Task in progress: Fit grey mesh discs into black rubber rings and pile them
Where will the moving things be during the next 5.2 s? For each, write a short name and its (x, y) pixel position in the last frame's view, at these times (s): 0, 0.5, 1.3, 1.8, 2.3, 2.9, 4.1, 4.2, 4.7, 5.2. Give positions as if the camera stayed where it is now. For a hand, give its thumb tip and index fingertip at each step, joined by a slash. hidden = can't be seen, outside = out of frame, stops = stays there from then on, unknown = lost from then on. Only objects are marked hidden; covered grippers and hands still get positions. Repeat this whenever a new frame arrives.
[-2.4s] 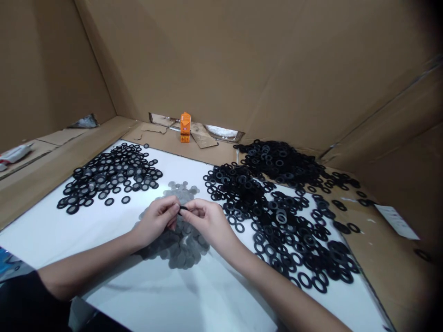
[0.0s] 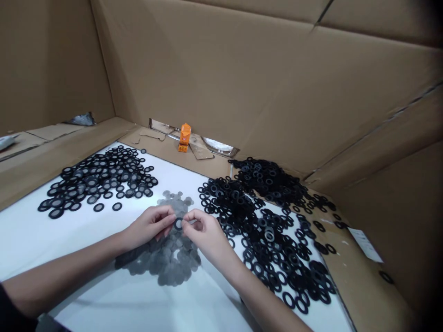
black rubber ring with grey mesh insert: (179, 223) (179, 219) (178, 216) (177, 214) (174, 219) (175, 221) hidden hidden hidden hidden
black rubber ring: hidden hidden hidden hidden hidden hidden hidden hidden (207, 210) (185, 219)
grey mesh disc: hidden hidden hidden hidden hidden hidden hidden hidden (164, 202) (176, 213)
left hand: (177, 215)/(169, 227) (176, 214)/(171, 227) (176, 214)/(169, 224) (177, 221)/(176, 204) (178, 224)/(169, 221) (178, 225)/(172, 219) (165, 209)/(164, 204) (166, 210)/(163, 207) (164, 203)/(165, 207) (175, 213)/(178, 212)
right hand: (182, 222)/(183, 225) (177, 218)/(178, 221) (183, 214)/(178, 218) (180, 213)/(179, 222) (180, 217)/(176, 220) (180, 217)/(177, 221) (221, 207)/(220, 209) (222, 205)/(221, 208) (215, 209)/(215, 212) (189, 219)/(188, 222)

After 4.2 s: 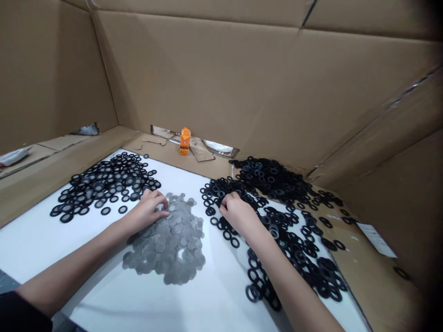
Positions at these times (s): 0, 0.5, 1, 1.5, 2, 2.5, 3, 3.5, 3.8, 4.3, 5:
black rubber ring: hidden (209, 210) (187, 219) (183, 220) (180, 218) (181, 222) (181, 224) (180, 226) (182, 223) (181, 233) (176, 248)
grey mesh disc: hidden (168, 204) (179, 213) (182, 219) (180, 219) (181, 222) (181, 224) (180, 226) (182, 223) (181, 233) (176, 248)
left hand: (169, 212)/(167, 209) (167, 205)/(168, 209) (178, 213)/(181, 212) (182, 218)/(180, 207) (183, 221)/(176, 225) (183, 226)/(175, 231) (183, 227)/(174, 233) (181, 229)/(173, 233) (182, 223)/(177, 227) (183, 231)/(177, 239) (180, 230)/(170, 244)
right hand: (224, 205)/(224, 207) (217, 209)/(217, 212) (191, 219)/(191, 221) (186, 219)/(185, 221) (181, 219)/(183, 221) (181, 221)/(183, 227) (182, 223)/(181, 232) (178, 225)/(185, 236) (179, 218)/(184, 228) (174, 233)/(185, 239) (180, 233)/(177, 243)

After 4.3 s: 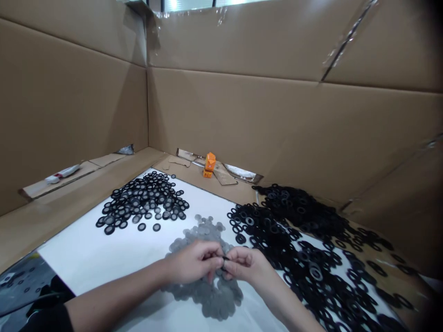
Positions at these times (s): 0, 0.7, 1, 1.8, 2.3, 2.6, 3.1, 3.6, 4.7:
black rubber ring: (224, 262) (220, 278) (219, 266) (219, 270) (220, 269) (222, 270) (221, 270) (221, 273) (222, 280)
grey mesh disc: (224, 262) (220, 278) (219, 267) (219, 271) (220, 269) (222, 272) (221, 271) (220, 274) (222, 280)
left hand: (226, 260)/(218, 268) (222, 259)/(210, 273) (221, 259)/(207, 271) (223, 263)/(207, 272) (223, 260)/(207, 269) (224, 262)/(209, 272) (222, 261)/(209, 273) (225, 265)/(207, 278) (217, 273)/(208, 283)
right hand: (221, 261)/(228, 269) (226, 262)/(220, 273) (223, 267)/(219, 275) (218, 274)/(219, 285) (220, 276)/(218, 273) (224, 274)/(220, 277) (224, 273)/(219, 274) (222, 276)/(221, 279) (222, 289)/(221, 290)

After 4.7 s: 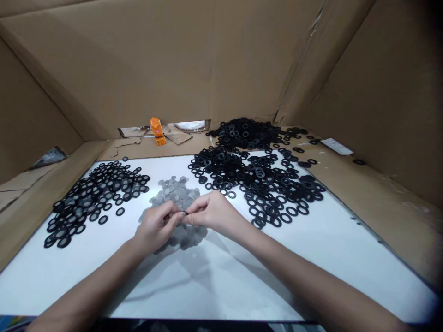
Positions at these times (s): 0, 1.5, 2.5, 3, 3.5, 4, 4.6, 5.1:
black rubber ring: (185, 214) (178, 208) (182, 210) (178, 205) (180, 205) (183, 209) stops
grey mesh disc: (185, 214) (178, 209) (182, 211) (178, 206) (180, 206) (183, 210) stops
left hand: (180, 212)/(175, 223) (174, 201)/(168, 218) (182, 206)/(172, 220) (175, 202)/(173, 216) (175, 206)/(169, 223) (176, 206)/(167, 221) (178, 202)/(168, 219) (180, 205)/(170, 223)
right hand: (184, 220)/(186, 221) (176, 210)/(179, 214) (182, 213)/(184, 221) (178, 202)/(176, 211) (181, 205)/(182, 214) (183, 210)/(189, 219) (180, 210)/(183, 217) (183, 214)/(185, 219)

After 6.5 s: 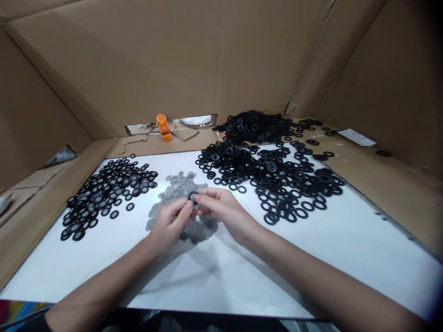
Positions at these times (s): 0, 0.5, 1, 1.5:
grey mesh disc: (193, 197) (190, 205) stops
left hand: (192, 201)/(185, 222) (188, 197)/(182, 214) (188, 196)/(184, 212) (184, 199)/(180, 214)
right hand: (191, 196)/(194, 202) (189, 205)/(189, 212) (190, 202)/(189, 214) (191, 206)/(193, 212)

